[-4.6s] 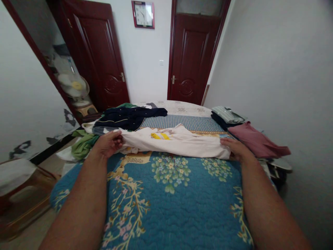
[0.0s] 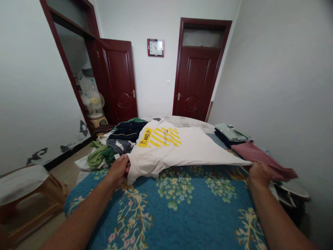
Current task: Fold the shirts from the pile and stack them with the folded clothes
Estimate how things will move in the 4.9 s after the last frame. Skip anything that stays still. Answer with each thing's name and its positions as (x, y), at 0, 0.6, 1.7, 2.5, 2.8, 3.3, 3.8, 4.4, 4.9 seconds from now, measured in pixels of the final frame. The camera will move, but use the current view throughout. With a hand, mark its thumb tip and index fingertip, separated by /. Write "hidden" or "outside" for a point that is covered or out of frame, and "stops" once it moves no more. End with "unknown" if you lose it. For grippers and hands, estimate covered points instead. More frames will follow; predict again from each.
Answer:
white T-shirt with yellow print: (181, 146) (187, 156) (184, 158) (185, 158) (183, 158) (182, 158) (183, 156) (183, 159) (180, 158)
left hand: (134, 154)/(132, 159) (138, 177)/(132, 179) (133, 160)/(128, 161) (130, 157)/(128, 160) (128, 160)/(127, 161) (126, 160)/(127, 157) (146, 185)/(146, 180) (131, 169)/(129, 168) (127, 156)/(126, 154)

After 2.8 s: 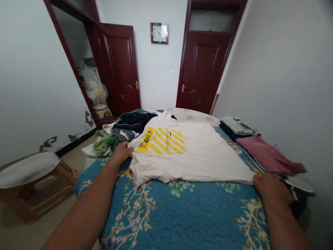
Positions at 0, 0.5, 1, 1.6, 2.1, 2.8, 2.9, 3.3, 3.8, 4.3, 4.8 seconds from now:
left hand: (133, 149)/(131, 150) (130, 149)/(131, 146) (150, 173)/(150, 168) (135, 157)/(133, 156) (131, 145)/(130, 144) (142, 183)/(140, 187) (139, 190)/(135, 194) (141, 165)/(140, 167) (168, 151)/(170, 143) (165, 150)/(166, 144) (166, 152)/(165, 145)
right hand: (257, 177)/(261, 180) (256, 177)/(261, 180) (249, 170)/(249, 170) (240, 173)/(238, 172) (201, 180)/(200, 176) (203, 178)/(199, 178) (204, 180)/(201, 181) (207, 184)/(204, 187) (206, 169)/(203, 169) (246, 167)/(254, 171) (257, 171)/(260, 175)

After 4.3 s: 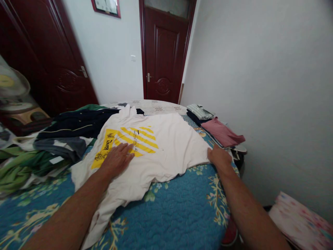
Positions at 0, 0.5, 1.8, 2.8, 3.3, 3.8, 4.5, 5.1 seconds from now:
left hand: (133, 153)/(133, 145) (134, 154)/(133, 147) (133, 157)/(130, 146) (130, 152)/(127, 143) (153, 144)/(152, 137) (104, 138)/(100, 136) (92, 140)/(92, 139) (121, 141)/(119, 136)
right hand: (210, 148)/(215, 149) (217, 150)/(219, 152) (165, 141)/(166, 134) (168, 140)/(170, 133) (162, 149)/(162, 142) stops

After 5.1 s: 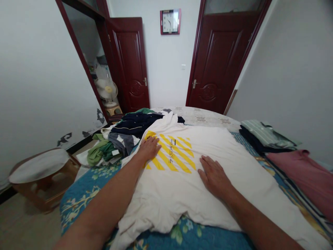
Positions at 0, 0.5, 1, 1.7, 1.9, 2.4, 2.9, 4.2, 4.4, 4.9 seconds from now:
left hand: (160, 145)/(160, 140) (161, 144)/(160, 137) (161, 143)/(159, 137) (163, 143)/(163, 137) (180, 163)/(183, 151) (201, 198)/(205, 181) (201, 208)/(207, 182) (137, 170)/(125, 162) (131, 169)/(123, 161) (192, 179)/(192, 165)
right hand: (201, 170)/(200, 160) (212, 166)/(217, 157) (271, 190)/(280, 185) (318, 225)/(328, 231) (322, 226)/(332, 234) (316, 222)/(316, 218) (204, 175)/(205, 164) (207, 178)/(207, 167) (207, 178)/(208, 166) (219, 171)/(223, 163)

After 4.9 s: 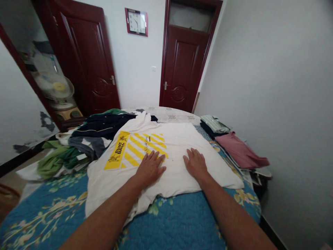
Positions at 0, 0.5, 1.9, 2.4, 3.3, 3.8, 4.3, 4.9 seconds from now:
white T-shirt with yellow print: (166, 152) (166, 152) (166, 152) (166, 152) (166, 152) (167, 155) (168, 154) (164, 142)
left hand: (164, 167)/(164, 156) (162, 167)/(162, 158) (161, 167)/(162, 157) (160, 166)/(161, 155) (100, 207)/(106, 189) (97, 220)/(106, 217) (109, 170)/(109, 175) (119, 144)/(115, 144)
right hand: (185, 157)/(188, 150) (189, 141)/(192, 138) (192, 136)/(194, 134) (202, 153)/(207, 148) (226, 175)/(226, 167) (234, 186)/(230, 181) unknown

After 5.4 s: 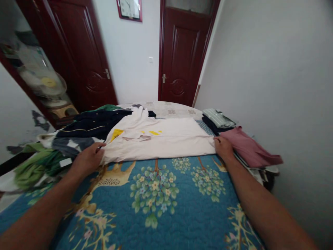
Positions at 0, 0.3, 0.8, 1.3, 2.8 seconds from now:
white T-shirt with yellow print: (162, 139) (162, 139) (162, 148) (164, 156) (162, 155)
right hand: (216, 140)/(213, 139) (213, 142)/(210, 138) (224, 152)/(220, 150) unknown

